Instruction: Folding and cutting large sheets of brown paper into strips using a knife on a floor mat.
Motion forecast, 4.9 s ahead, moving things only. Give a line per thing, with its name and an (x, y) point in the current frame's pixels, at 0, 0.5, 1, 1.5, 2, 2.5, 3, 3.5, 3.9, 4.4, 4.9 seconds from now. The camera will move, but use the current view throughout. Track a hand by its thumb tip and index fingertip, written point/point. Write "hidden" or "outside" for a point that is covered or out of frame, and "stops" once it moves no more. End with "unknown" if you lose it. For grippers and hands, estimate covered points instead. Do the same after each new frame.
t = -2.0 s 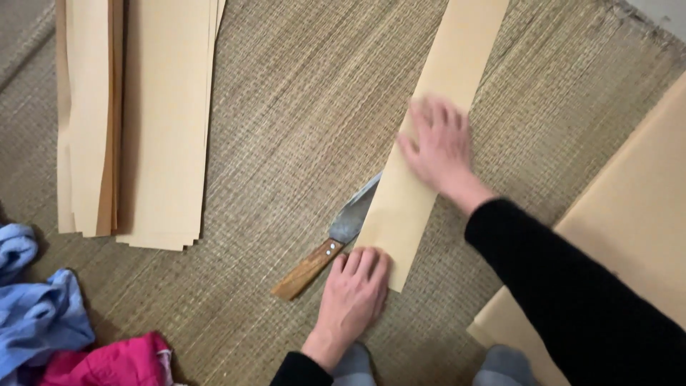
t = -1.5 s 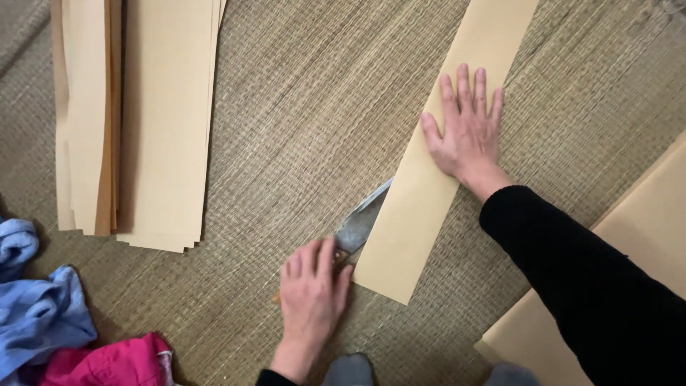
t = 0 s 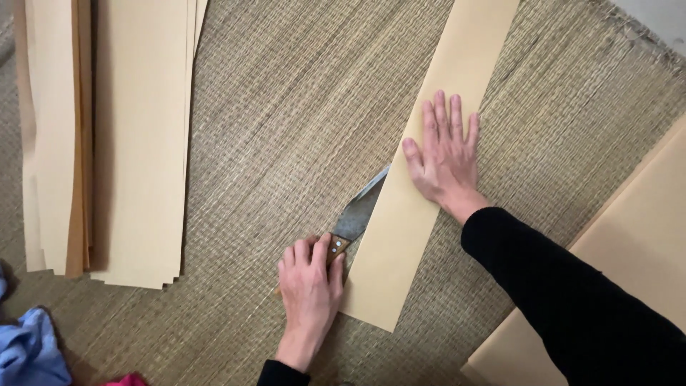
knife with wooden handle: (348, 226) (357, 196) (366, 166) (359, 158) (359, 158) (361, 173) (367, 161) (376, 135) (383, 113) (390, 87) (400, 57)
folded brown paper strip: (434, 139) (436, 136) (441, 132) (445, 117) (437, 105) (430, 134) (429, 131) (433, 122) (438, 116) stops
left hand: (340, 256)/(327, 234) (346, 226)/(333, 206) (357, 200)/(346, 178) (405, 212)/(402, 184) (392, 208)/(393, 182) (354, 190)/(342, 168) (360, 176)/(347, 155) (370, 145)/(356, 127) (380, 120)/(366, 102) (389, 95)/(376, 77) (400, 61)/(388, 45)
right hand: (410, 140)/(431, 100) (408, 142)/(436, 98) (402, 144)/(433, 98) (408, 131)/(426, 97) (436, 52)/(451, 12) (436, 50)/(446, 15) (439, 45)/(447, 12) (440, 45)/(459, 5) (440, 47)/(462, 2) (436, 50)/(459, 1) (435, 49)/outside

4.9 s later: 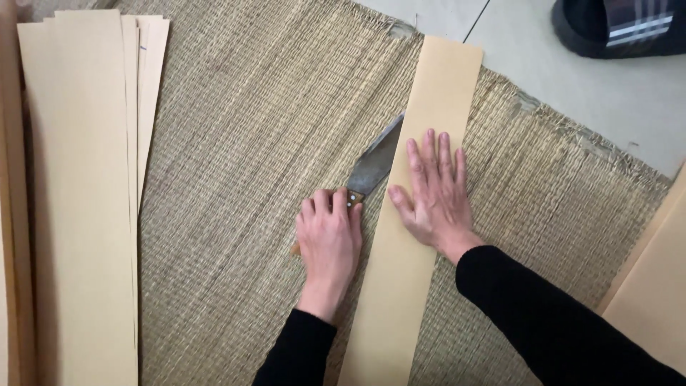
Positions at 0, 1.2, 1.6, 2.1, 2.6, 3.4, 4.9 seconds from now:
knife with wooden handle: (363, 179) (379, 108) (373, 95) (274, 257) (278, 296) stops
folded brown paper strip: (404, 252) (407, 233) (405, 229) (400, 268) (413, 267) (397, 304) (342, 379)
left hand: (359, 208)/(345, 193) (374, 137)/(359, 130) (372, 129)/(354, 119) (275, 294)/(255, 283) outside outside outside
right hand: (393, 189)/(411, 142) (387, 186)/(408, 138) (389, 183)/(409, 137) (409, 180)/(422, 191) (431, 256)/(444, 246) (402, 358)/(414, 323) (374, 304)/(375, 267)

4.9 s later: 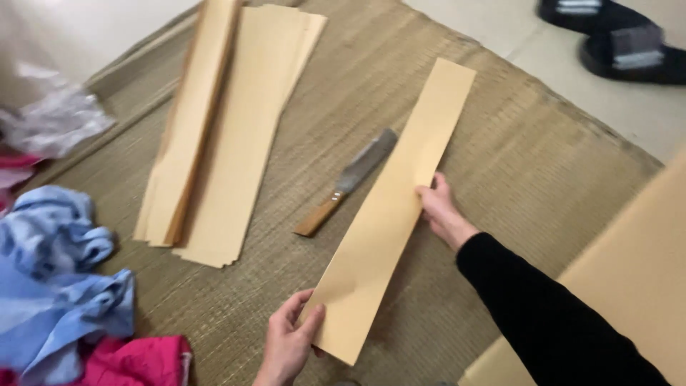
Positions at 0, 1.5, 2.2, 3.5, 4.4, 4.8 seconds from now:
folded brown paper strip: (393, 209) (254, 150) (254, 134) (252, 139) stops
large brown paper sheet: (638, 300) (638, 300) (638, 300) outside (658, 317) (553, 239)
left hand: (320, 310)/(322, 295) (200, 270)/(196, 263) (199, 230)/(188, 226) (556, 313)/(543, 301) (473, 251)/(460, 260) (379, 243)/(371, 254)
right hand: (420, 192)/(424, 174) (280, 187)/(292, 169) (348, 197)/(350, 191) (667, 381)/outside (540, 294)/(560, 269) (453, 260)/(465, 233)

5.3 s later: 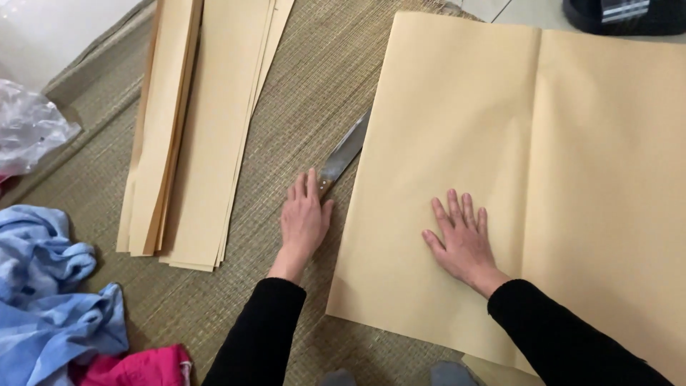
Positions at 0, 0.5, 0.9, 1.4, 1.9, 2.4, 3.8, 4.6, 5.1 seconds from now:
knife with wooden handle: (331, 174) (269, 202) (265, 198) stops
large brown paper sheet: (530, 188) (522, 176) (514, 173) (508, 179) (517, 185) (523, 196) (501, 221) (501, 226) (502, 231)
left hand: (329, 204)/(310, 173) (273, 238)/(261, 216) (341, 267)/(319, 242) (346, 262)/(328, 244) (345, 260)/(342, 236) (394, 277)/(399, 250) (375, 299)/(389, 263) stops
right hand: (425, 232)/(435, 202) (424, 225)/(434, 194) (410, 244)/(419, 206) (404, 249)/(410, 213) (408, 242)/(413, 208) (402, 228)/(416, 237) (422, 262)/(433, 271) (420, 265)/(432, 275) (414, 300)/(428, 257)

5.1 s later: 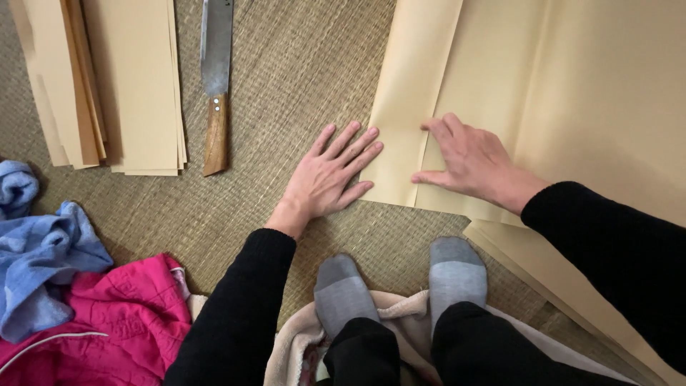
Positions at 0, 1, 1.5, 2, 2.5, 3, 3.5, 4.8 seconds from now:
large brown paper sheet: (534, 64) (531, 72) (532, 63) (531, 47) (529, 36) (529, 43) (527, 41) (523, 42)
left hand: (372, 185)/(383, 142) (372, 187)/(383, 145) (371, 187)/(381, 144) (366, 188)/(374, 149) (364, 189)/(372, 152) (364, 188)/(373, 151) (365, 189)/(373, 153) (347, 197)/(371, 151)
right hand: (414, 176)/(426, 125) (417, 196)/(419, 124) (415, 196)/(419, 123) (399, 181)/(416, 134) (369, 167)/(362, 138) (367, 168)/(361, 134) (382, 86)/(375, 62) (367, 108)/(365, 64)

